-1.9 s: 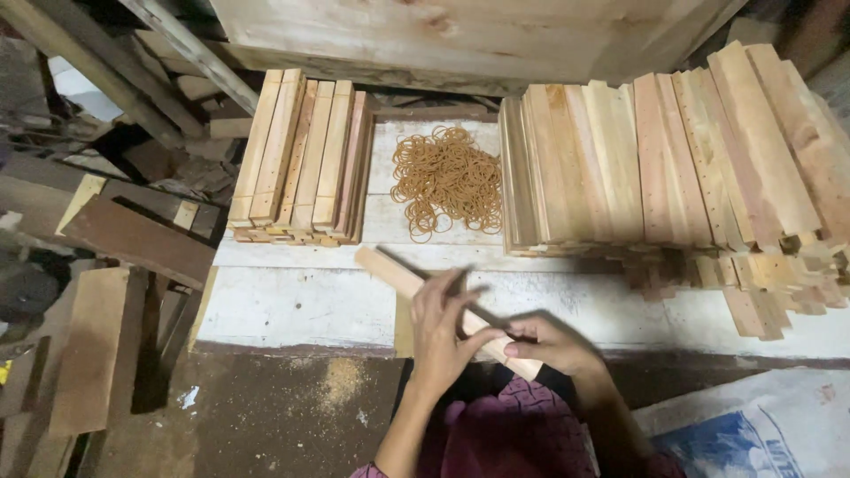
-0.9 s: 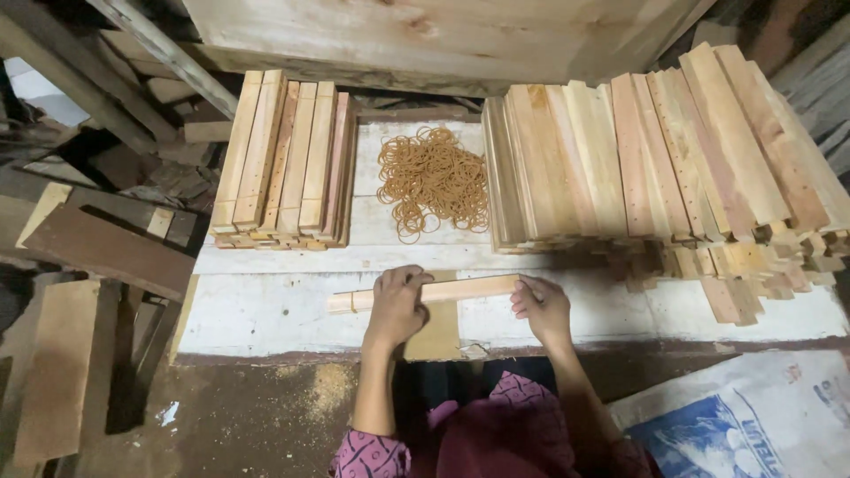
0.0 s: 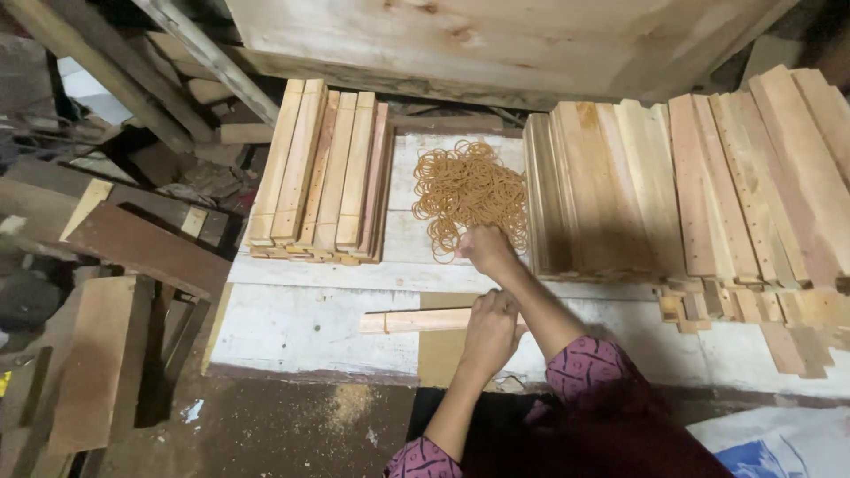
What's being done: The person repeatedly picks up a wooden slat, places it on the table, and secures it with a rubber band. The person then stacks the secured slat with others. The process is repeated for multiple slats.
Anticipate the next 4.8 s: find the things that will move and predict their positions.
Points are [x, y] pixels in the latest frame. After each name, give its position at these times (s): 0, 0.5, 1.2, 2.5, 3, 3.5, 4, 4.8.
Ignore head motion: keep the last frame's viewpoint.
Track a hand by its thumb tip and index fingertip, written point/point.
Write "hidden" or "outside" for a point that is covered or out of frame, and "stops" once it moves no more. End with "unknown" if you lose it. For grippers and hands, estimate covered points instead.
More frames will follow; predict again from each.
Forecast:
pale wooden slat bundle: [441, 320] [449, 323] [467, 316] [462, 335] [485, 304] [474, 275] [463, 274] [333, 148]
tan rubber band: [461, 247] [519, 293] [535, 336] [537, 344] [540, 361] [504, 347] [469, 334] hidden
left hand: [526, 329]/[516, 306] [529, 334]/[521, 307] [537, 325]/[529, 299] [531, 355]/[539, 332] [525, 355]/[532, 326] [478, 346]/[468, 326] [474, 351]/[458, 326] [332, 216]/[328, 199]
right hand: [464, 254]/[463, 251] [538, 295]/[527, 288] [525, 366]/[518, 370] [536, 359]/[524, 323] [547, 362]/[529, 342] [486, 339]/[486, 318] [480, 343]/[476, 318] [346, 206]/[360, 184]

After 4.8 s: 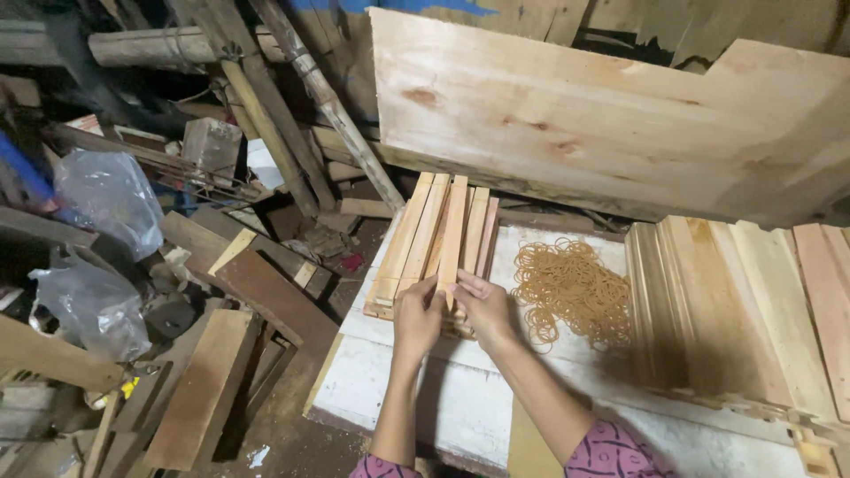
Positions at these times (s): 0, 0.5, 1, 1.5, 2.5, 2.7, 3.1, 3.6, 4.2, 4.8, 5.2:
pinkish wooden slat bundle with holes: [829, 319] [829, 319] [829, 319] [829, 319] [829, 319] [829, 319] [829, 319] [812, 331] [798, 336] [809, 333] [783, 323]
left hand: [443, 295]/[439, 280] [432, 296]/[432, 284] [518, 368]/[523, 356] [813, 441]/[824, 420] [824, 430]/[792, 388] [824, 428]/[794, 384] [809, 419]/[795, 394] [815, 427]/[776, 389] [792, 407]/[759, 380] [775, 407]/[744, 374] [808, 407]/[765, 381]
right hand: [454, 289]/[465, 271] [440, 286]/[445, 271] [519, 380]/[515, 363] [829, 440]/outside [844, 442]/outside [844, 441]/outside [837, 429]/[848, 424] [808, 414]/[822, 415] [788, 388]/[804, 405] [804, 377]/[820, 365] [778, 369]/[789, 361]

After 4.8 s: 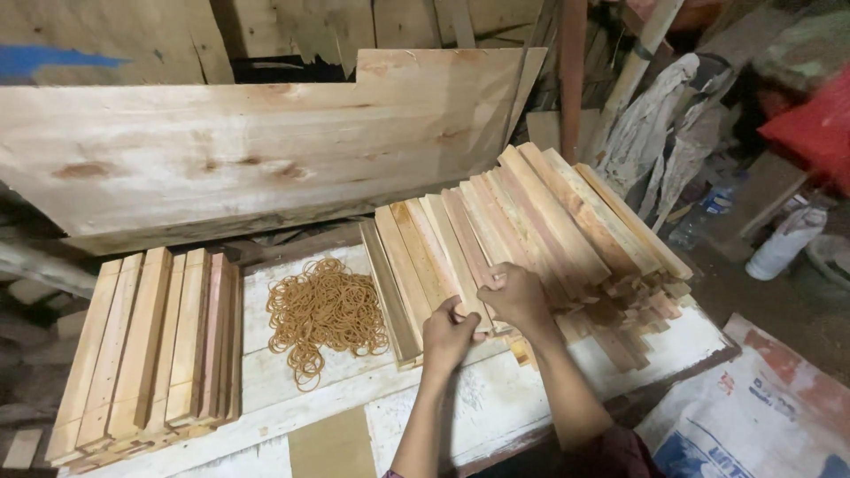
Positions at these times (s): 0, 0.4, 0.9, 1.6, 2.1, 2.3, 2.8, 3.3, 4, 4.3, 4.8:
pinkish wooden slat bundle with holes: [474, 258] [454, 258] [411, 364] [357, 427] [355, 423] [354, 425] [349, 427] [328, 420] [321, 418] [317, 422] [306, 436]
left hand: [474, 323]/[458, 305] [483, 314]/[467, 305] [356, 447]/[360, 414] outside outside/[259, 475] [279, 477]/[259, 475] [266, 476]/[250, 473] [259, 467]/[234, 455] [368, 426]/[357, 405] [364, 430]/[355, 406] [365, 435]/[356, 408]
right hand: [483, 291]/[493, 275] [466, 293]/[476, 282] [449, 327]/[461, 301] [445, 412]/[455, 382] [447, 410]/[445, 378] [449, 408]/[447, 377] [451, 410]/[447, 383] [419, 407]/[417, 380] [403, 417]/[388, 408] [455, 392]/[460, 388] [337, 363]/[332, 363]

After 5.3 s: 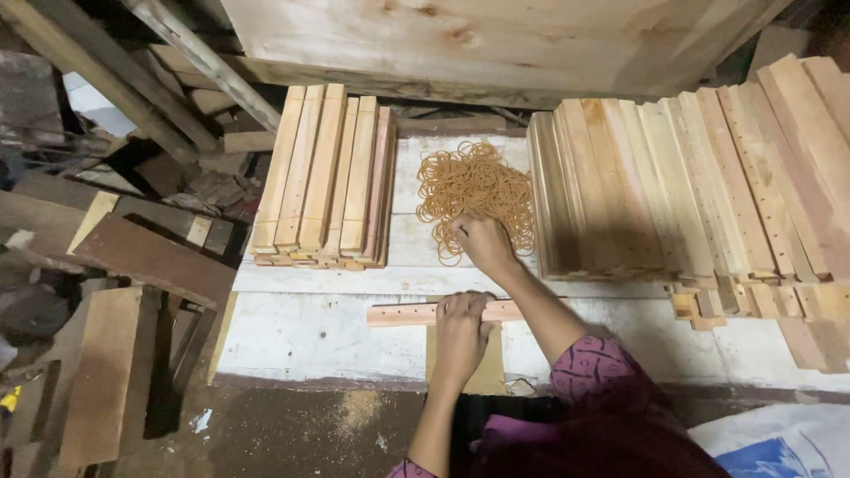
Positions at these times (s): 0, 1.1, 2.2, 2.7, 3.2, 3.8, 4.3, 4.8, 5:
pinkish wooden slat bundle with holes: [445, 313] [470, 326] [469, 334] [468, 340] [467, 340] [478, 359] [490, 266] [463, 322] [464, 319]
tan rubber band: [454, 232] [572, 322] [551, 338] [543, 351] [545, 351] [552, 387] [476, 362] [412, 341] [389, 333]
left hand: [497, 327]/[492, 302] [539, 338]/[531, 311] [536, 356]/[534, 326] [535, 366]/[535, 334] [530, 370]/[526, 337] [535, 403]/[546, 369] [517, 310]/[473, 271] [438, 346]/[455, 311] [462, 344]/[466, 311]
right hand: [458, 232]/[454, 231] [556, 339]/[567, 294] [554, 327]/[549, 317] [546, 371]/[539, 336] [544, 374]/[536, 344] [554, 385]/[561, 389] [487, 358]/[490, 323] [566, 308]/[563, 287] [568, 318]/[567, 301]

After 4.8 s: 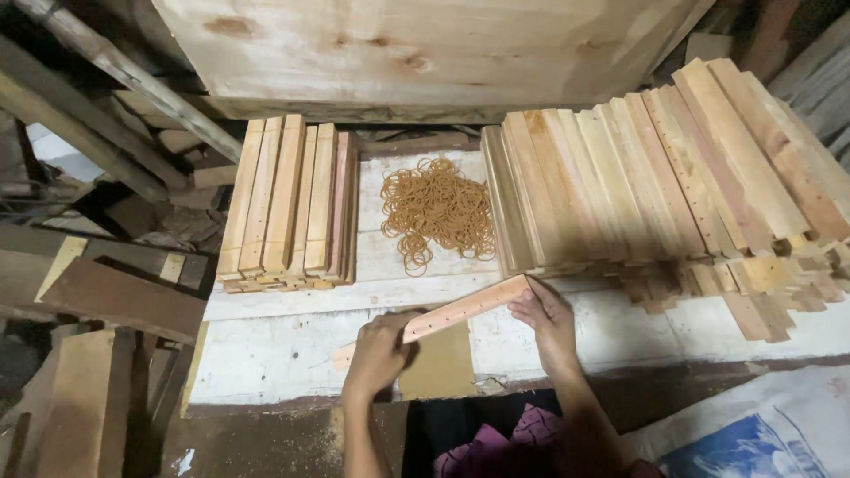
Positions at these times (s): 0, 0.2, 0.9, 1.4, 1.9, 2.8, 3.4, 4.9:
pinkish wooden slat bundle with holes: [432, 321] [434, 318] [423, 330] [418, 326] [432, 337] [430, 325] [435, 345] [435, 344]
tan rubber band: [385, 345] [363, 340] [367, 345] [361, 339] [356, 349] stops
tan rubber band: hidden hidden [476, 242] [474, 257] [520, 323] [505, 323] [513, 341] [506, 342]
left hand: [409, 346]/[423, 312] [433, 343]/[435, 311] [497, 329]/[487, 306] [492, 328]/[484, 308] [499, 346]/[493, 323] [497, 324]/[492, 297] [501, 354]/[495, 330] [495, 358]/[494, 324]
right hand: [527, 297]/[524, 279] [532, 308]/[532, 293] [482, 251]/[480, 248] [478, 260]/[474, 257] [519, 334]/[515, 307] [546, 313]/[538, 307] [519, 356]/[510, 325] [513, 351]/[502, 336]

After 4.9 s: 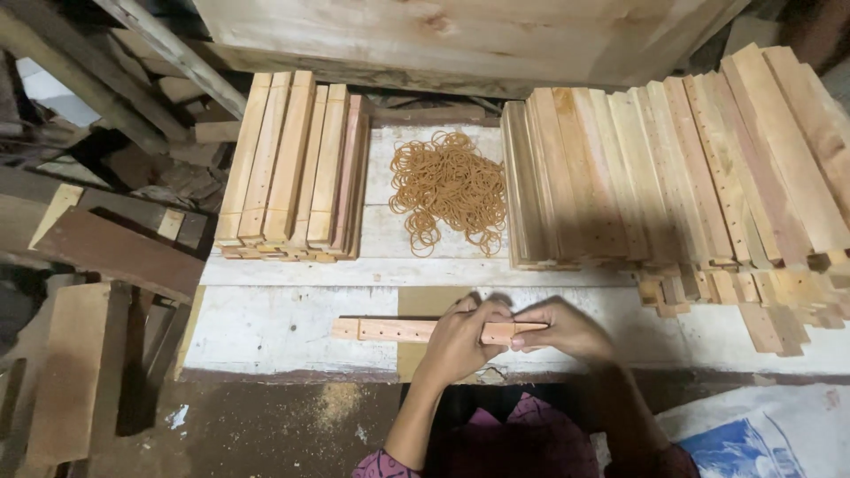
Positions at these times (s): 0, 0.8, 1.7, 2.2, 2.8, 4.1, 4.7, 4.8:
pinkish wooden slat bundle with holes: [440, 332] [455, 282] [305, 147] [319, 166] stops
orange-tan wooden slat bundle: [818, 146] [818, 146] [818, 146] [818, 146] [818, 146] [812, 166] [694, 195] [650, 242]
tan rubber band: [359, 328] [408, 202] hidden hidden hidden hidden hidden hidden
tan rubber band: [513, 333] [491, 341] hidden hidden hidden hidden hidden hidden
left hand: [502, 351]/[504, 316] [461, 339]/[489, 321] [300, 183]/[311, 176] [351, 202]/[360, 188] [683, 294]/[697, 282] [770, 243]/[738, 207] [657, 276]/[647, 237] [588, 305]/[589, 267]
right hand: [518, 343]/[507, 326] [495, 345]/[476, 329] [314, 201]/[325, 172] [362, 218]/[366, 194] [689, 291]/[700, 284] [815, 220]/[838, 227] [681, 261]/[677, 273] [661, 261]/[682, 250]

